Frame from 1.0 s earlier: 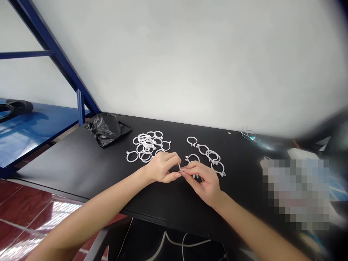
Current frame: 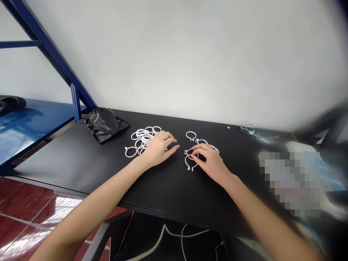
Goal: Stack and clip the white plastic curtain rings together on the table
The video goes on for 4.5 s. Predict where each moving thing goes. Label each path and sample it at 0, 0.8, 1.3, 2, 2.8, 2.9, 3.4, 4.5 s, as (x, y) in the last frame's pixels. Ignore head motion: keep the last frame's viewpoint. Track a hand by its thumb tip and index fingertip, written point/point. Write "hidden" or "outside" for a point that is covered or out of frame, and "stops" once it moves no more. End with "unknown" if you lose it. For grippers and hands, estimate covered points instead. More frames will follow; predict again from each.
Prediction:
white plastic curtain ring: (191, 161) (186, 145) (179, 157) (167, 149) hidden hidden hidden hidden
white plastic curtain ring: (192, 154) (192, 154) (192, 154) (193, 154) (187, 157) (186, 155) (181, 151) (175, 149)
left hand: (179, 147)/(178, 143) (184, 143)/(185, 152) (185, 161)/(183, 156) (180, 157)/(172, 147) (192, 169)/(194, 150) (190, 165)/(191, 148) (186, 160)/(188, 149) (183, 152)/(184, 142)
right hand: (193, 154)/(193, 158) (194, 153)/(193, 150) (187, 163)/(181, 162) (191, 157)/(188, 143) (191, 155)/(189, 154) (191, 154)/(190, 153) (192, 155)/(191, 156) (198, 149)/(199, 141)

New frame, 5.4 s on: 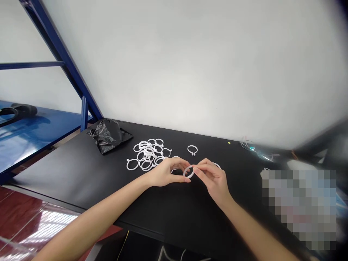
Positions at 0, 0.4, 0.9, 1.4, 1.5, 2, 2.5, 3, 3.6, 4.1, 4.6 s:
white plastic curtain ring: (189, 172) (175, 160) hidden hidden hidden hidden hidden hidden hidden hidden hidden
white plastic curtain ring: (192, 149) (192, 150) (179, 164) (178, 172) (179, 173) (179, 174) (176, 161) hidden hidden hidden hidden
white plastic curtain ring: hidden hidden hidden (198, 170) (198, 170) (198, 170) (202, 171) (186, 168) (185, 173) (181, 168) (177, 177)
left hand: (191, 183)/(193, 169) (177, 161)/(176, 153) (185, 163)/(186, 157) (181, 172)/(183, 171) (182, 178)/(185, 173) (182, 169)/(178, 175) (185, 163)/(178, 157) (192, 178)/(194, 167) (190, 186)/(189, 178) (189, 175)/(190, 162) (181, 172)/(178, 177)
right hand: (195, 169)/(191, 170) (190, 156)/(190, 150) (184, 172)/(179, 175) (182, 181)/(180, 178) (183, 183)/(180, 181) (185, 180)/(181, 182) (198, 172)/(201, 166) (194, 173)/(190, 180) (195, 167)/(191, 163) (187, 175)/(184, 176) (181, 183)/(178, 181)

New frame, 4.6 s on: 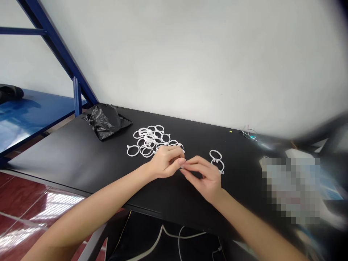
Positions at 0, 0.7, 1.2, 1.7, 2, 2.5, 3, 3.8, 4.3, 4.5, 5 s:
white plastic curtain ring: (215, 154) (209, 153) (190, 155) (186, 158) (187, 163) (183, 155) (184, 155) (184, 155) (184, 155) (184, 155) hidden
white plastic curtain ring: (218, 165) (218, 165) (218, 165) (218, 165) (218, 165) (218, 165) (202, 157) (188, 164) (179, 154) hidden hidden
pile of white curtain rings: (152, 141) (152, 141) (152, 141) (152, 141) (152, 141) (152, 141) (152, 141) (152, 141) (152, 141) (152, 141) (161, 144)
left hand: (185, 159)/(180, 163) (191, 158)/(184, 156) (192, 147)/(193, 155) (188, 161)/(193, 151) (187, 166)/(193, 163) (192, 158)/(192, 153) (192, 159)/(193, 149) (191, 165)/(191, 162) (186, 151)/(185, 153) (183, 146)/(181, 147) (150, 136)/(149, 125)
right hand: (184, 169)/(182, 167) (206, 154)/(208, 146) (190, 162)/(189, 151) (189, 166)/(189, 167) (190, 170)/(186, 172) (205, 151)/(210, 149) (200, 161)/(199, 155) (190, 167)/(186, 169) (191, 160)/(193, 150) (196, 154)/(197, 146) (171, 172)/(179, 145)

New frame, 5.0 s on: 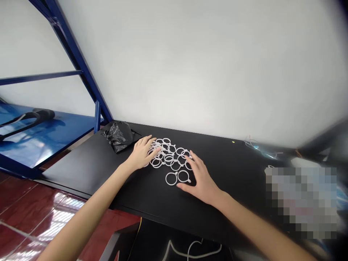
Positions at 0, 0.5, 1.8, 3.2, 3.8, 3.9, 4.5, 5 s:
pile of white curtain rings: (169, 156) (168, 157) (198, 161) (203, 168) stops
small stack of white curtain rings: hidden hidden hidden (181, 159) (188, 159) (188, 159) (189, 153) (200, 168)
left hand: (159, 149)/(157, 140) (166, 152)/(166, 140) (178, 172)/(190, 160) (186, 159)/(185, 152) (188, 149)/(197, 148) (188, 149)/(197, 149) (191, 155)/(205, 158) (207, 192)/(215, 198)
right hand: (180, 182)/(185, 157) (163, 170)/(171, 148) (197, 179)/(193, 166) (199, 161)/(200, 155) (205, 157)/(206, 151) (205, 159)/(207, 151) (206, 156)/(204, 160) (194, 173)/(191, 166)

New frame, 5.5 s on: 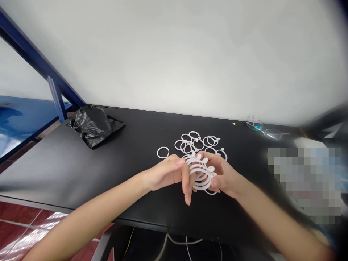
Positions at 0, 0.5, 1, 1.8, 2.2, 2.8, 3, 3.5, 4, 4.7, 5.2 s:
small stack of white curtain rings: (200, 173) (194, 163) (190, 170) (188, 167) (138, 143) stops
large bunch of white curtain rings: hidden hidden hidden hidden hidden hidden hidden (188, 142) (198, 143) (196, 137) (201, 146)
left hand: (185, 156)/(181, 193) (194, 165)/(185, 155) (191, 171)/(184, 173) (179, 165)/(182, 169) (133, 143)/(136, 144) (139, 145)/(144, 140) (161, 152)/(166, 149) (163, 148)/(166, 149) (188, 147)/(192, 148) (178, 138)/(187, 141) (179, 135)/(186, 138)
right hand: (208, 182)/(198, 167) (194, 178)/(194, 178) (182, 180)/(181, 196) (189, 180)/(187, 176) (200, 150)/(196, 150) (195, 149)/(193, 147) (186, 147)/(187, 143) (188, 143)/(187, 141) (199, 143)/(197, 140) (199, 139)/(194, 137) (197, 148)/(195, 138)

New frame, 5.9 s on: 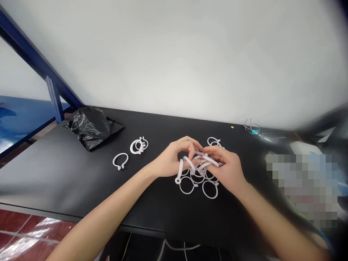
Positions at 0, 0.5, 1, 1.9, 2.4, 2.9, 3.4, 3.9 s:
large bunch of white curtain rings: (198, 163) (203, 168) (201, 169) (196, 166) (194, 165) (193, 166) (189, 167) (192, 170)
left hand: (200, 164)/(189, 162) (198, 160)/(198, 157) (204, 174)/(196, 155) (208, 172)/(202, 157) (203, 163)/(200, 158) (200, 161)/(205, 151) (200, 152)/(203, 154) (208, 177)/(212, 154)
right hand: (201, 160)/(200, 153) (203, 163)/(202, 159) (197, 166)/(210, 162) (204, 164)/(208, 163) (212, 154)/(219, 154) (206, 162)/(205, 161) (199, 183)/(197, 164) (194, 179)/(193, 177)

